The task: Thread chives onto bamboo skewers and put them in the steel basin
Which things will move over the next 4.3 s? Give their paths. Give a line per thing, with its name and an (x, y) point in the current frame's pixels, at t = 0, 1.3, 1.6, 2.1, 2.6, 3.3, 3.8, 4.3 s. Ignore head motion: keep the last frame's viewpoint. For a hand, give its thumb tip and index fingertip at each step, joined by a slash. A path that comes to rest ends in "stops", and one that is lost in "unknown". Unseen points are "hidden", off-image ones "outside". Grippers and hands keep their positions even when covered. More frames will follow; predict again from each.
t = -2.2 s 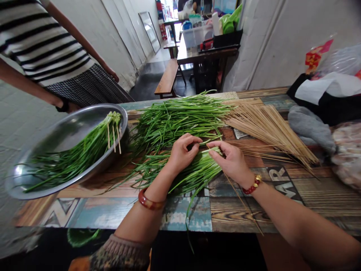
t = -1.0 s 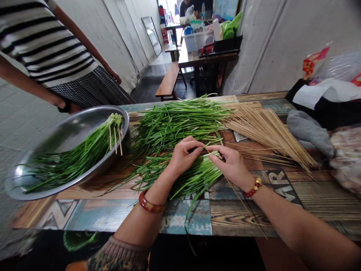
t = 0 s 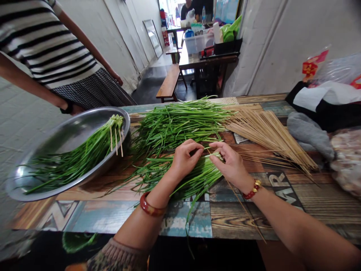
left hand: (202, 150)/(205, 152) (203, 152)/(206, 150) (197, 146)/(200, 145) (209, 143)/(210, 146) (204, 148)/(206, 148) (203, 149)/(204, 150) (205, 151)/(207, 149) (205, 150)/(207, 150)
right hand: (212, 156)/(210, 146) (210, 158)/(210, 157) (210, 159)/(210, 158) (210, 160)/(209, 158) (212, 156)/(211, 155) (211, 157)/(209, 153) stops

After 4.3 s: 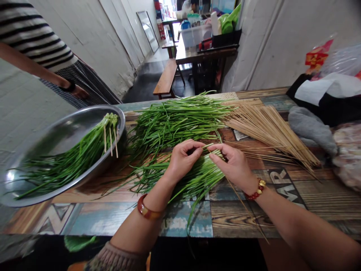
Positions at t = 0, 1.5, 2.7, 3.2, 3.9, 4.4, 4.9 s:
single chive stalk: hidden hidden hidden hidden (190, 152) (201, 147) (229, 140)
left hand: (204, 149)/(206, 148) (205, 151)/(207, 153) (206, 158)/(205, 151) (202, 153)/(202, 151) (195, 144)/(193, 146) (195, 145)/(194, 147) (187, 140)/(189, 131)
right hand: (211, 155)/(208, 151) (211, 155)/(210, 144) (209, 156)/(211, 156) (207, 163)/(211, 160) (212, 150)/(214, 143) (224, 143)/(219, 142) (274, 123)/(269, 125)

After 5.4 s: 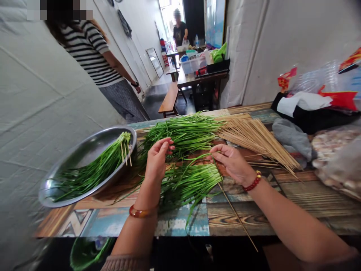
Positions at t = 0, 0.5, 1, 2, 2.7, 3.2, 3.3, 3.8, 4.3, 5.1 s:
single chive stalk: (199, 157) (219, 163) (212, 161) (202, 159) (193, 156) (196, 158) stops
left hand: (169, 142)/(171, 139) (224, 160)/(223, 150) (186, 142)/(192, 135) (203, 161)/(205, 161) (200, 158)/(198, 157) (203, 161)/(202, 159) (203, 159)/(203, 159) stops
right hand: (211, 155)/(211, 154) (218, 151)/(216, 151) (215, 150)/(211, 150) (212, 167)/(211, 165) (203, 162)/(204, 162) (204, 160)/(205, 162) (204, 160)/(206, 162) (205, 161)/(204, 162) stops

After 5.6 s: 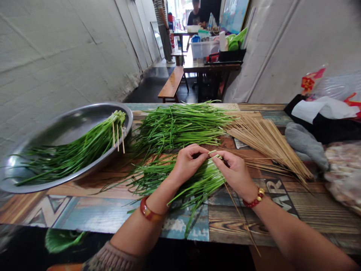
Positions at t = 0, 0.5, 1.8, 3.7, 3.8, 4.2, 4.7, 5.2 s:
bamboo skewer threaded with chives: (204, 179) (204, 181) (194, 172) (166, 208) (158, 225) (147, 235) (154, 239) (164, 230)
left hand: (208, 154)/(210, 156) (208, 155)/(209, 158) (209, 153)/(203, 159) unknown
right hand: (214, 158)/(209, 156) (213, 159)/(209, 158) (228, 148)/(217, 142) (236, 154)/(227, 169) (232, 157)/(224, 170) unknown

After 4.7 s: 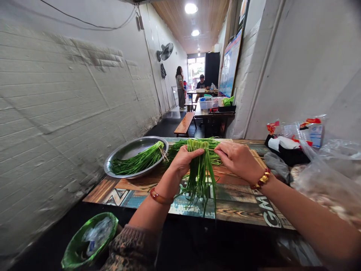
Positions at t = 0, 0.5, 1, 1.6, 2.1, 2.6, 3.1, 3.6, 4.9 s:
bamboo skewer threaded with chives: (200, 164) (202, 163) (203, 167) (202, 166) (205, 164) (203, 165) (209, 136) (201, 151) (150, 156)
left hand: (205, 151)/(205, 148) (202, 151)/(203, 150) (204, 152)/(204, 152) (196, 150)/(198, 152) (200, 153)/(204, 152) (206, 154)/(207, 151) (188, 143)/(189, 138) (200, 161)/(201, 154) (151, 165)/(149, 158)
right hand: (217, 151)/(217, 156) (219, 151)/(219, 156) (219, 154)/(218, 159) (218, 152)/(217, 157) (219, 148)/(219, 153) (216, 149)/(216, 153) (230, 126)/(228, 130) (219, 137)/(219, 139) (158, 158)/(159, 156)

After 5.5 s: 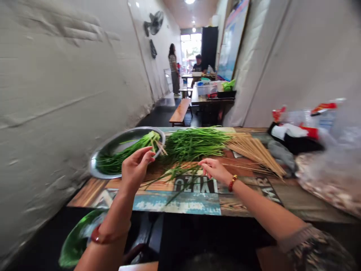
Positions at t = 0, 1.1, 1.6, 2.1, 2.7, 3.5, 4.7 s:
left hand: (154, 153)/(154, 148) (201, 155)/(202, 155) (211, 174)/(211, 159) (210, 170)/(212, 169) (211, 153)/(213, 153) (212, 155)/(212, 156) (218, 156)/(219, 159)
right hand: (202, 166)/(198, 167) (223, 155)/(220, 157) (228, 164)/(227, 163) (233, 155)/(232, 157) (227, 153)/(224, 153) (228, 152)/(225, 154) (224, 154)/(221, 152)

